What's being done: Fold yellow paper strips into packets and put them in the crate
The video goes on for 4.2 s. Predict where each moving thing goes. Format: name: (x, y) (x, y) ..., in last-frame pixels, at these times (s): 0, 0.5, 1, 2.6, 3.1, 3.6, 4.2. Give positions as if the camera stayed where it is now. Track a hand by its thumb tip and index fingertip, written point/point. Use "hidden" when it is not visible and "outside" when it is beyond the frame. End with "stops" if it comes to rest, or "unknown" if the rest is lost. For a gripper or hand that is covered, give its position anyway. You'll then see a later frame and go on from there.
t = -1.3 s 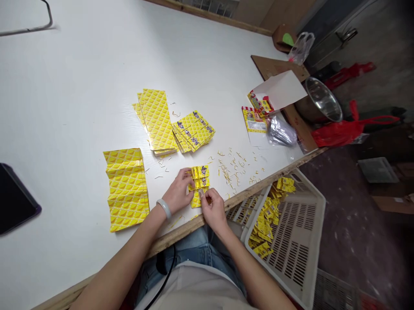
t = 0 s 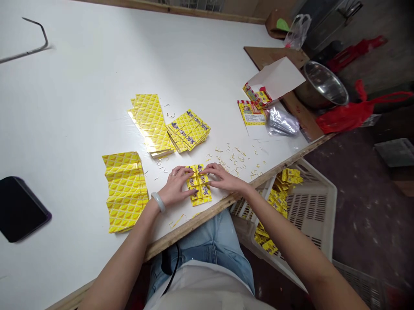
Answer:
yellow patterned paper strip: (196, 185) (196, 185) (199, 184) (314, 217) hidden hidden hidden
yellow paper strip with cartoon prints: (204, 183) (203, 182) (205, 182) (321, 219) hidden hidden hidden
yellow patterned paper strip: (126, 191) (126, 191) (126, 191) (126, 191) (126, 191) (128, 190) (197, 188)
left hand: (196, 190)/(197, 175) (196, 189)/(198, 185) (196, 189)/(198, 183) (283, 207)/(277, 188) (128, 190)/(122, 181) (122, 173)/(118, 171) (198, 173)/(197, 170)
right hand: (207, 184)/(199, 175) (208, 183)/(204, 171) (206, 194)/(202, 180) (331, 236)/(308, 227) unknown

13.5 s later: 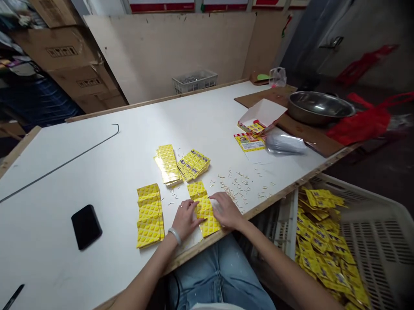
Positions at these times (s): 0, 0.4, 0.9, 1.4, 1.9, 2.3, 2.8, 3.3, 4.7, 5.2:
yellow patterned paper strip: (204, 209) (200, 202) (201, 201) (201, 200) (201, 201) (203, 204) (232, 212) stops
yellow paper strip with cartoon prints: hidden hidden hidden (193, 162) (188, 161) (189, 161) (196, 181) (223, 194) (256, 189) (264, 188)
left hand: (202, 217)/(199, 205) (199, 208)/(200, 211) (198, 209)/(198, 212) (201, 210)/(198, 213) (199, 208)/(200, 203) (195, 207)/(198, 200) (186, 173)/(190, 160) (221, 179)/(223, 167) (266, 252)/(252, 208) (286, 264)/(278, 217)
right hand: (213, 209)/(208, 200) (206, 210)/(201, 207) (203, 205)/(202, 206) (222, 175)/(221, 176) (187, 164)/(196, 156) (187, 163)/(191, 158) (205, 183)/(198, 176) (226, 178)/(225, 184) (272, 173)/(260, 180) (278, 173)/(265, 187)

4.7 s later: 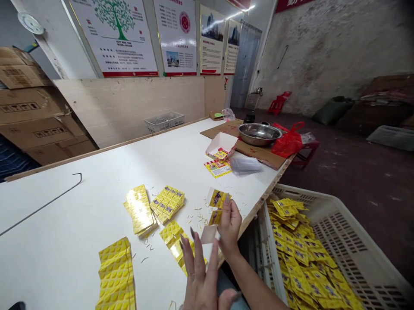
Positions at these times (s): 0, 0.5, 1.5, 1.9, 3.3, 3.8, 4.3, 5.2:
yellow paper strip with cartoon prints: (215, 220) (222, 216) (229, 225) (224, 225) (222, 222) (224, 213) (220, 220) (208, 215)
left hand: (232, 288)/(213, 241) (250, 296)/(234, 243) (217, 267)/(217, 228) (210, 233)/(206, 216) (223, 252)/(219, 208) (240, 230)/(230, 199) (213, 216)/(208, 197) (201, 232)/(197, 207)
right hand: (226, 201)/(221, 209) (229, 200)/(225, 214) (237, 204)/(225, 205) (235, 205)/(226, 217) (217, 210)/(222, 224) (223, 210)/(217, 214) (229, 206)/(217, 207) (209, 211)/(207, 214)

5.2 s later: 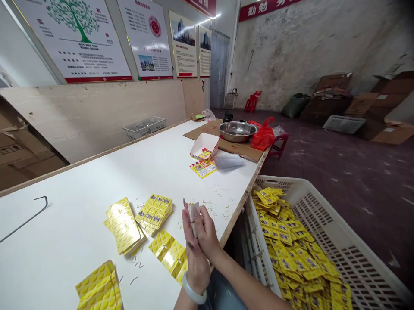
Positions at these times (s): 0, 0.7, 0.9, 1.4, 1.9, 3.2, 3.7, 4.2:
yellow patterned paper strip: (171, 255) (171, 255) (145, 274) (141, 293) (142, 302) (140, 294) (137, 292) (122, 303)
yellow paper strip with cartoon prints: (193, 219) (196, 240) (181, 241) (169, 243) (167, 247) (173, 256) (170, 254) (173, 252)
left hand: (188, 239)/(182, 213) (169, 255)/(169, 238) (162, 253)/(157, 247) (164, 252)/(166, 255) (163, 259)/(162, 254) (172, 262)/(171, 260) (168, 263)/(172, 263) (160, 261)/(162, 254)
right hand: (194, 214)/(193, 218) (189, 234)/(189, 235) (175, 232)/(177, 236) (165, 242)/(172, 241) (167, 243)/(170, 242) (171, 264)/(175, 245) (172, 263)/(171, 252) (177, 261)/(174, 254)

